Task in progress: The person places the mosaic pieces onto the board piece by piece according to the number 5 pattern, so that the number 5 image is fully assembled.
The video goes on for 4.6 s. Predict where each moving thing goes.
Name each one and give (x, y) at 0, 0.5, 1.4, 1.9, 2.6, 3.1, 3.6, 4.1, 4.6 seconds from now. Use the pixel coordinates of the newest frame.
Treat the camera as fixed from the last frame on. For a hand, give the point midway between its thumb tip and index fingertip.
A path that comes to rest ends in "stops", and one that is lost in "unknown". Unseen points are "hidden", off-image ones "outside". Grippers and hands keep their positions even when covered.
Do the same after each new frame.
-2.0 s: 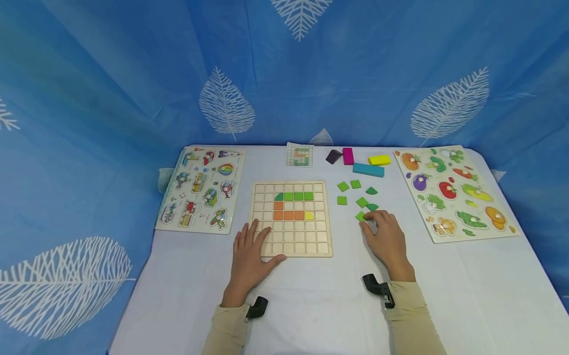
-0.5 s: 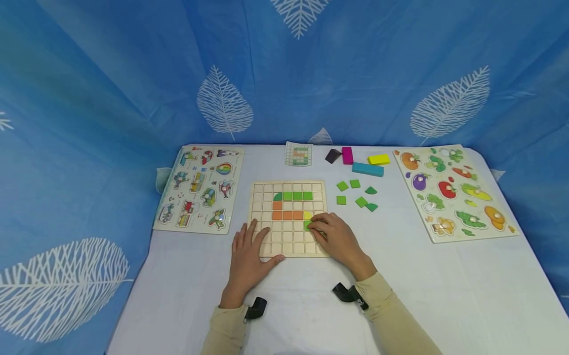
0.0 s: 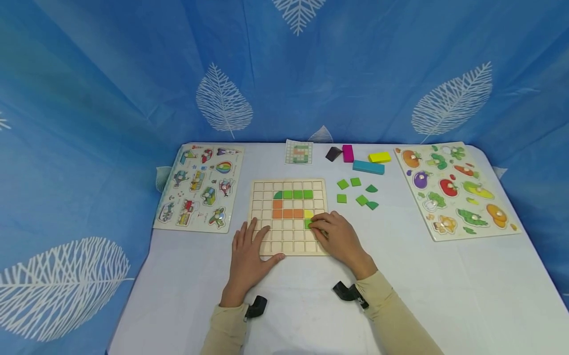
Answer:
light green square tile: (341, 198) (341, 198) (340, 208) (340, 213) (322, 222) (308, 235) stops
right hand: (312, 229) (329, 218) (340, 209) (340, 213) (324, 226) (309, 242) (310, 241) (317, 239) (371, 205)

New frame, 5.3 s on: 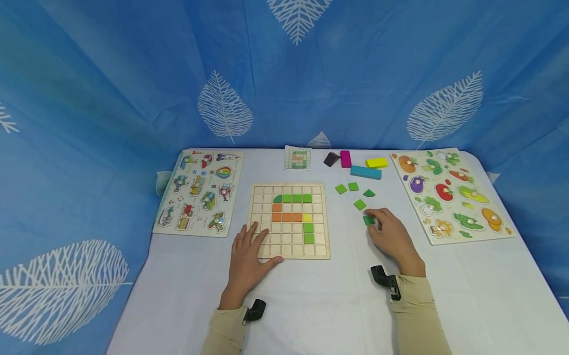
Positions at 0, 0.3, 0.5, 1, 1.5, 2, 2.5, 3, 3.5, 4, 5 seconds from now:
dark green quarter-circle tile: (368, 220) (360, 224) (360, 224) (359, 223) (340, 228) (306, 252) stops
light green square tile: (359, 205) (359, 205) (359, 205) (359, 205) (359, 205) (359, 205) (359, 205) (359, 205) (359, 205) (359, 205) (332, 219)
right hand: (370, 219) (365, 221) (363, 224) (358, 225) (338, 228) (304, 253) (306, 254) (307, 253) (308, 251) (345, 217) (336, 221)

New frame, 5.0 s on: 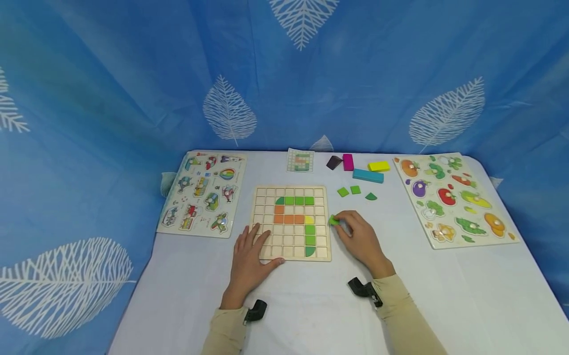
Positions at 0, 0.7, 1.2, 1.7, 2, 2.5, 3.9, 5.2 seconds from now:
light green square tile: (333, 221) (298, 251) stops
light green square tile: (343, 192) (343, 192) (343, 192) (343, 192) (342, 194) (343, 206) (287, 251) (288, 251)
right hand: (337, 223) (300, 257) (303, 259) (341, 210) (344, 204) (348, 211) (288, 258) (369, 202)

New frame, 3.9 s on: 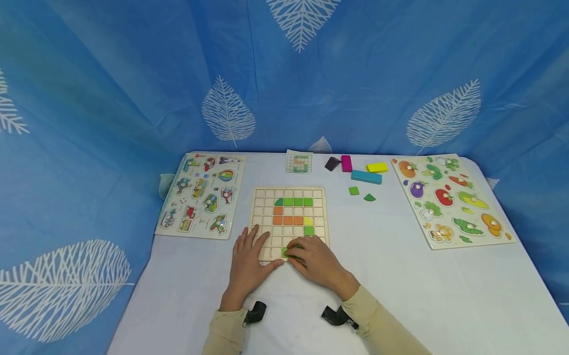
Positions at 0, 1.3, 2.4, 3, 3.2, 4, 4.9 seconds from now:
dark green quarter-circle tile: (369, 198) (364, 200) (314, 227) (276, 251) stops
right hand: (287, 260) (368, 203) (316, 229) (275, 258) (276, 258) (277, 257) (315, 232)

